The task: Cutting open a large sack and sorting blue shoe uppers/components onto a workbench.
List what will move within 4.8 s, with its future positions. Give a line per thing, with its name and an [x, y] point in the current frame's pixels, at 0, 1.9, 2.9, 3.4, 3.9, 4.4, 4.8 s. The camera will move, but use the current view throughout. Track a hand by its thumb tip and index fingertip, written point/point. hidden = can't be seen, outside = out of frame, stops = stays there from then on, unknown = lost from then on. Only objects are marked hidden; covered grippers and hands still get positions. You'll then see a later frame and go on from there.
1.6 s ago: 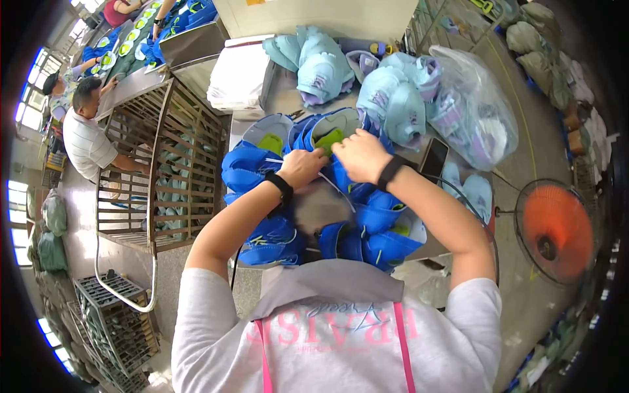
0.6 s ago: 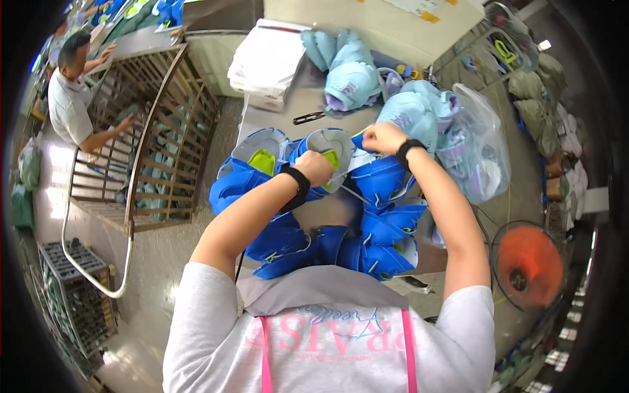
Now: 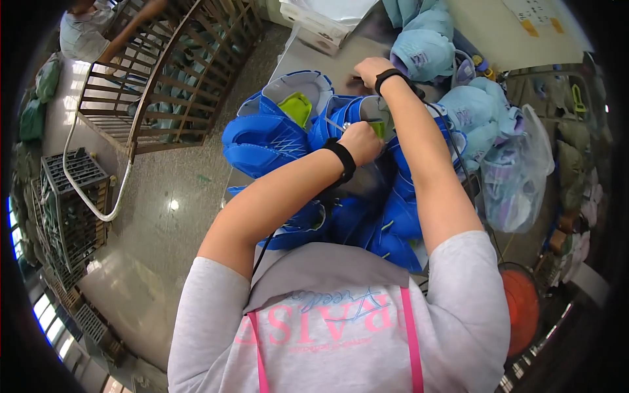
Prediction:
stack of blue shoe uppers: [403, 206] [413, 205] [420, 211] stops
stack of blue shoe uppers: [275, 147] [282, 148] [285, 126] [294, 132] [307, 143] stops
small black thread snips: [358, 77] hidden [428, 118] [393, 205] [348, 255] [383, 264] [376, 265]
white tie strap: [335, 125] [376, 100] [366, 105] [309, 99] [393, 234] [352, 228] [346, 143]
left hand: [371, 148]/[369, 146] [368, 114]/[362, 114] [359, 123]/[351, 111] [345, 86]/[335, 84] [369, 252]/[377, 238] [333, 234]/[337, 223] [351, 174]/[351, 174]
right hand: [365, 77]/[364, 75] [412, 138]/[418, 133] [413, 104]/[401, 121] [397, 206]/[389, 198] [344, 258]/[335, 240] [380, 263]/[386, 252] [374, 263]/[379, 254]

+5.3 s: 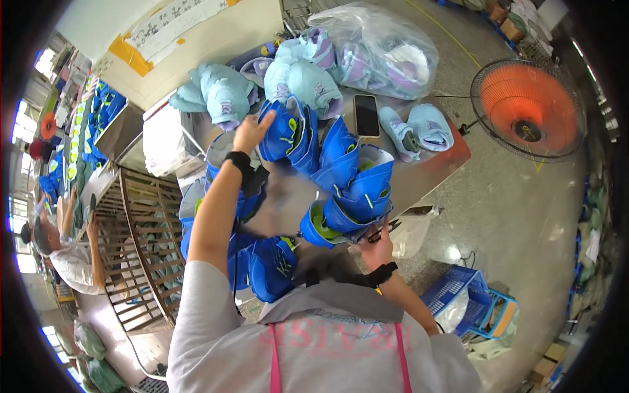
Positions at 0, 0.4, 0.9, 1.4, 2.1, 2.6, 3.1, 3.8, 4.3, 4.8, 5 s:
stack of blue shoe uppers: [336, 167] [351, 167] [337, 197] [328, 199] [129, 257] [116, 240] [115, 166] [106, 108] [129, 85] [118, 92] [119, 89]
small black thread snips: [384, 231] [405, 201] [393, 196] [437, 255] [152, 257] [121, 243] [96, 179] [92, 101] [109, 73] [107, 85] [107, 91]
white tie strap: [270, 133] [326, 122] [328, 166] [289, 206] [101, 267] [93, 244] [92, 169] [83, 102] [102, 79] [99, 84] [97, 86]
left hand: [272, 116]/[255, 119] [330, 130]/[315, 110] [327, 184]/[314, 160] [266, 212]/[262, 197] [102, 283]/[102, 282] [94, 256]/[93, 254] [92, 179]/[91, 176] [81, 112]/[80, 110] [103, 88]/[104, 87] [99, 102]/[100, 99] [89, 104]/[89, 102]
right hand: [387, 224]/[382, 217] [407, 199]/[400, 188] [392, 200]/[381, 193] [422, 265]/[415, 235] [150, 268]/[146, 247] [119, 251]/[119, 235] [90, 182]/[92, 171] [90, 107]/[93, 100] [106, 77]/[109, 75] [99, 106]/[98, 107] [99, 96]/[98, 95]

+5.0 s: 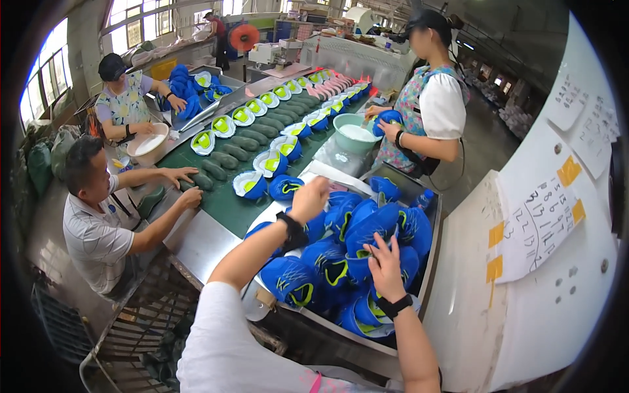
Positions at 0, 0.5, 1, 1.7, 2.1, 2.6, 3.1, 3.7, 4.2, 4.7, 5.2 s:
stack of blue shoe uppers: hidden hidden hidden outside outside hidden hidden hidden hidden [44, 287] [51, 236]
small black thread snips: [415, 336] outside hidden hidden hidden hidden hidden hidden hidden [45, 290] [54, 215]
white tie strap: [380, 222] [390, 271] outside outside outside hidden hidden hidden hidden hidden [35, 238]
left hand: [326, 191]/[328, 185] [369, 277]/[381, 261] outside outside outside unknown
right hand: [372, 259]/[369, 248] outside unknown

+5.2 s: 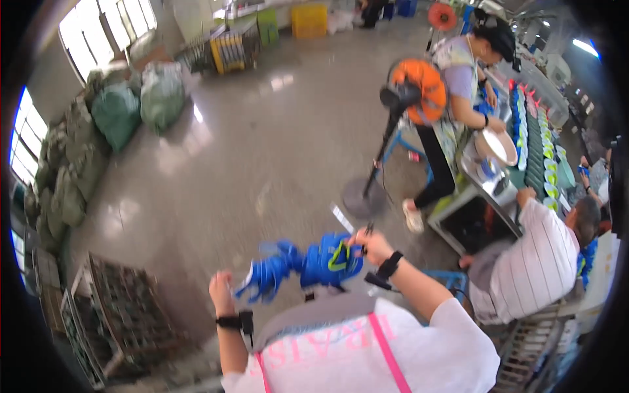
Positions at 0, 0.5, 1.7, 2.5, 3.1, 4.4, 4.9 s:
stack of blue shoe uppers: [300, 265] [262, 171] [383, 53] [470, 81] [473, 87] [473, 87] hidden
small black thread snips: [368, 233] [289, 144] [403, 42] [455, 65] hidden [323, 50] [255, 65]
white tie strap: [241, 285] [229, 160] [365, 26] [463, 57] [481, 37] [346, 62] [281, 88]
left hand: [219, 273]/[227, 275] [215, 161]/[220, 165] [373, 23]/[374, 25] [462, 57]/[461, 59] [482, 37]/[481, 42] [362, 70]/[362, 72] [310, 108]/[311, 110]
right hand: [355, 236]/[355, 239] [281, 147]/[283, 151] [407, 40]/[405, 40] [455, 63]/[456, 65] [458, 47]/[462, 50] [326, 52]/[328, 55] [255, 69]/[254, 72]

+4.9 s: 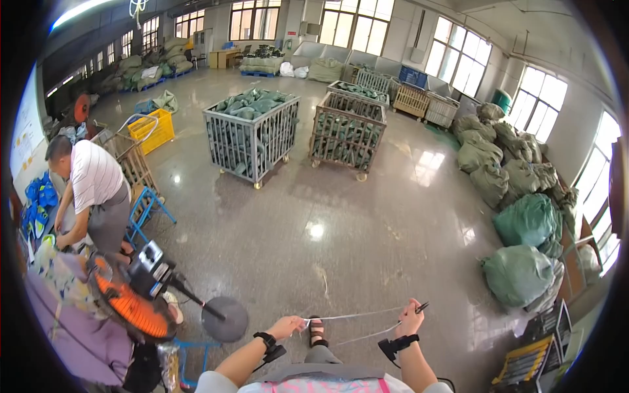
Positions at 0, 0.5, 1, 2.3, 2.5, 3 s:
small black thread snips: [421, 308] [334, 178] [230, 146] [176, 119] [162, 123] [114, 127]
white tie strap: [356, 315] [296, 222] [226, 159] [140, 119] [135, 123] [125, 113]
left hand: [300, 318]/[301, 324] [229, 258]/[232, 261] [226, 161]/[232, 162] [142, 118]/[143, 118] [137, 122]/[138, 122] [121, 114]/[122, 114]
right hand: [412, 301]/[409, 300] [327, 179]/[324, 180] [225, 149]/[222, 151] [176, 120]/[176, 121] [163, 122]/[164, 124] [114, 128]/[117, 127]

